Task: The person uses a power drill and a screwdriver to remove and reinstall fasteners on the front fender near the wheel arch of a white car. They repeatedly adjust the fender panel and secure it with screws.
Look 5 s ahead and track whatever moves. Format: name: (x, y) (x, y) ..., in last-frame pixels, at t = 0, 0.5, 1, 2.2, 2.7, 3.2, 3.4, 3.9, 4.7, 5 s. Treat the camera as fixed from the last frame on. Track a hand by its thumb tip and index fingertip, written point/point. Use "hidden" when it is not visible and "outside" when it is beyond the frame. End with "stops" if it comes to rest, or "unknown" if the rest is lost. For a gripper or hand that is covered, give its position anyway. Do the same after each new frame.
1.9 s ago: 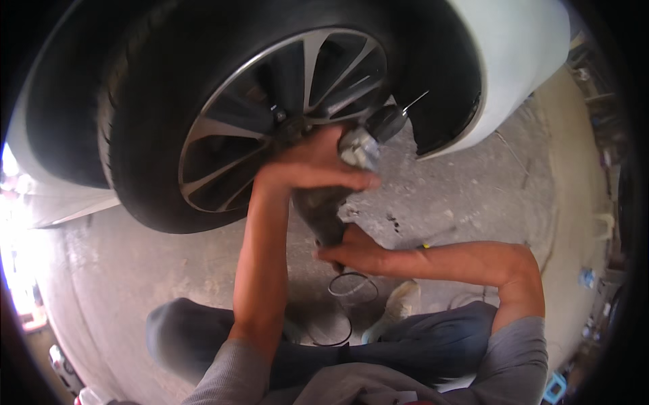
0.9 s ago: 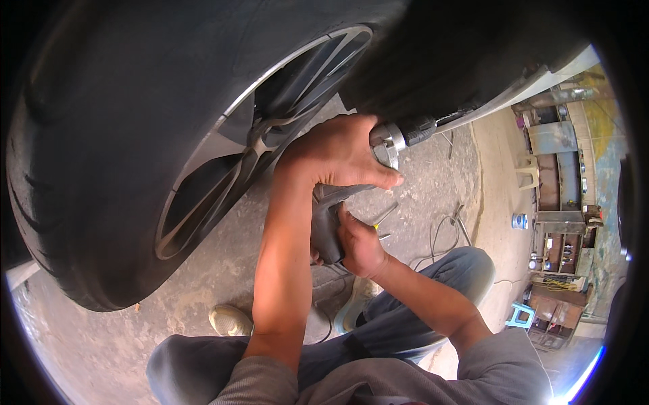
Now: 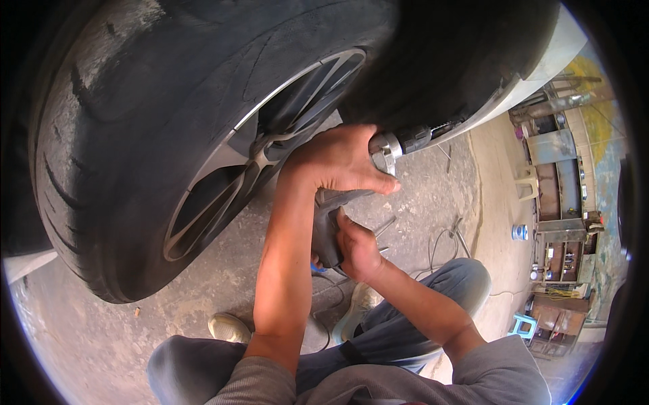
grey corded power drill: (347, 189) (348, 189) (348, 189) (350, 189) (351, 190) (351, 190) (351, 190) (337, 206) (323, 228) (323, 240)
left hand: (389, 190)/(373, 154) (387, 188)/(372, 152) (386, 190)/(373, 152) (388, 190)/(375, 151) (389, 191)/(376, 151) (390, 191)/(376, 152) (390, 191)/(377, 153) (381, 207)/(373, 158) (350, 221)/(344, 198) (347, 229)/(338, 213)
right hand: (345, 207)/(309, 224) (344, 206)/(308, 223) (342, 208)/(309, 225) (342, 209)/(313, 227) (342, 209)/(314, 229) (343, 209)/(314, 228) (343, 209)/(314, 228) (336, 223)/(308, 239) (315, 277)/(325, 266) (317, 286)/(325, 281)

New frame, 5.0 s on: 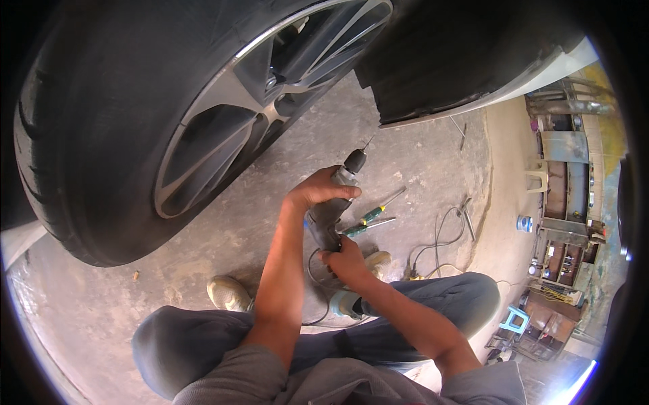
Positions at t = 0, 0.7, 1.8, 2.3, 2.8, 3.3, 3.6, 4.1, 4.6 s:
grey corded power drill: (331, 205) (315, 192) (284, 190) (356, 181) (345, 176) (356, 168) (358, 167) (343, 169) (359, 168)
left hand: (357, 194)/(348, 177) (303, 222)/(316, 213) (287, 220)/(291, 211) (355, 223)/(365, 209) (348, 215)/(358, 206) (358, 206)/(365, 197) (357, 208)/(369, 200) (344, 209)/(359, 203) (361, 208)/(372, 201)
right hand: (321, 252)/(330, 247) (313, 251)/(318, 249) (437, 151)/(430, 141) (516, 101)/(493, 73) (523, 84)/(492, 65) (523, 94)/(495, 81) (518, 89)/(475, 69) (520, 80)/(489, 69) (523, 79)/(494, 72)

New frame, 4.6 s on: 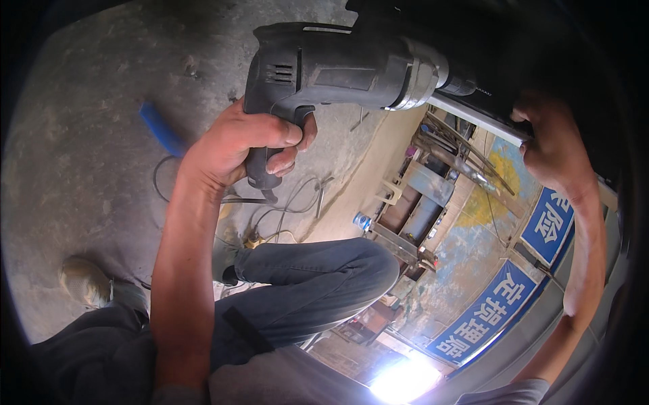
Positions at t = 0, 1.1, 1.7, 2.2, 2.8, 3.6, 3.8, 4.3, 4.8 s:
grey corded power drill: (333, 73) (370, 73) (377, 72) (383, 71) (387, 70) (417, 40) (402, 29) (398, 30) (408, 39)
left hand: (293, 136)/(310, 133) (322, 137)/(348, 119) (328, 137)/(355, 109) (336, 133)/(355, 107) (337, 134)/(357, 111) (385, 107)/(373, 101) (376, 96)/(360, 96) (374, 95)/(360, 95) (379, 102)/(369, 97)
right hand: (540, 146)/(522, 118) (539, 140)/(527, 127) (535, 142)/(525, 122) (531, 137)/(523, 121) (533, 141)/(523, 123) (537, 150)/(524, 127) (528, 136)/(514, 114) stops

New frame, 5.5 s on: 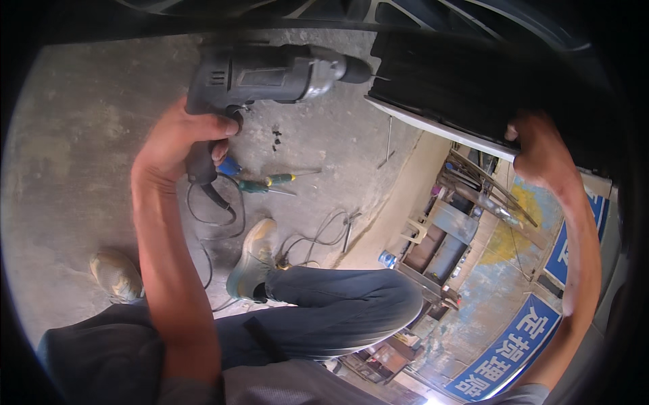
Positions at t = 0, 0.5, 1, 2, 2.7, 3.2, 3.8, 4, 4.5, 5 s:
grey corded power drill: (253, 77) (238, 95) (181, 96) (150, 104) stops
small dark screw: hidden hidden hidden hidden hidden (499, 159) (513, 151) (515, 154) (515, 156) (512, 146)
left hand: (228, 125)/(235, 116) (219, 136)/(222, 129) (171, 131)/(178, 119) (228, 92)/(219, 82) (239, 106)/(236, 102) (496, 166)/(492, 164) (510, 155)/(507, 157) (511, 155)/(509, 158) (512, 152)/(511, 158) (507, 145)/(509, 146)
right hand: (532, 160)/(519, 136) (531, 155)/(515, 133) (526, 151)/(513, 131) (519, 144)/(511, 128) (524, 157)/(518, 141) (533, 165)/(520, 137) (527, 166)/(517, 140) (528, 167)/(519, 143) (531, 169)/(517, 145) (531, 163)/(515, 133)

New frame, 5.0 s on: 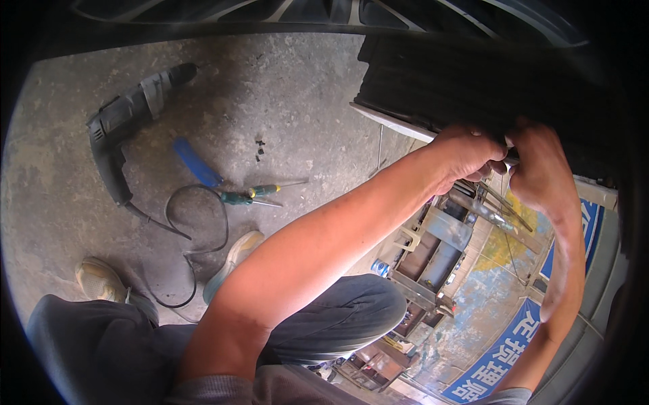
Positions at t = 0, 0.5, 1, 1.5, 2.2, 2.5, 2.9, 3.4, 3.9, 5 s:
left hand: (503, 154)/(506, 155) (508, 154)/(506, 150) (507, 157)/(506, 156) (501, 172)/(500, 143) (507, 170)/(507, 154) (505, 168)/(504, 151) (506, 171)/(505, 154) (501, 169)/(501, 153) (497, 166)/(497, 146) (493, 151)/(505, 133)
right hand: (530, 174)/(513, 140) (526, 173)/(509, 140) (522, 169)/(508, 126) (524, 169)/(509, 119) (530, 175)/(520, 145) (521, 161)/(518, 148) (521, 156)/(520, 144) (517, 160)/(513, 140) (482, 211)/(491, 208) (200, 187)/(192, 198)

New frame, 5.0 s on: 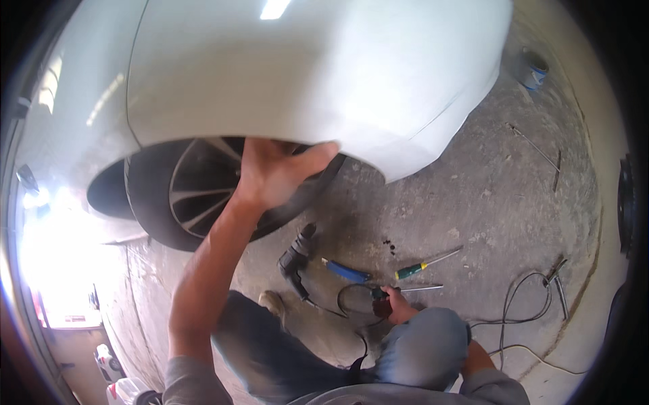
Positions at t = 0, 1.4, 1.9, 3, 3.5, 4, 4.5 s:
green-handled screwdriver: (400, 291) (304, 253) (304, 237) (278, 181) (282, 178) (279, 178) (275, 177)
left hand: (333, 144)/(322, 117) (369, 130)/(363, 124) (370, 124)/(360, 114) (359, 110)/(359, 87) (360, 108)/(361, 90) (360, 106)/(361, 89) (360, 107)/(358, 97)
right hand: (382, 288)/(379, 297) (311, 245)/(315, 249) (299, 222)/(300, 223) (268, 181)/(274, 181) (273, 178)/(279, 179) (270, 178)/(280, 176) (263, 175)/(276, 176)

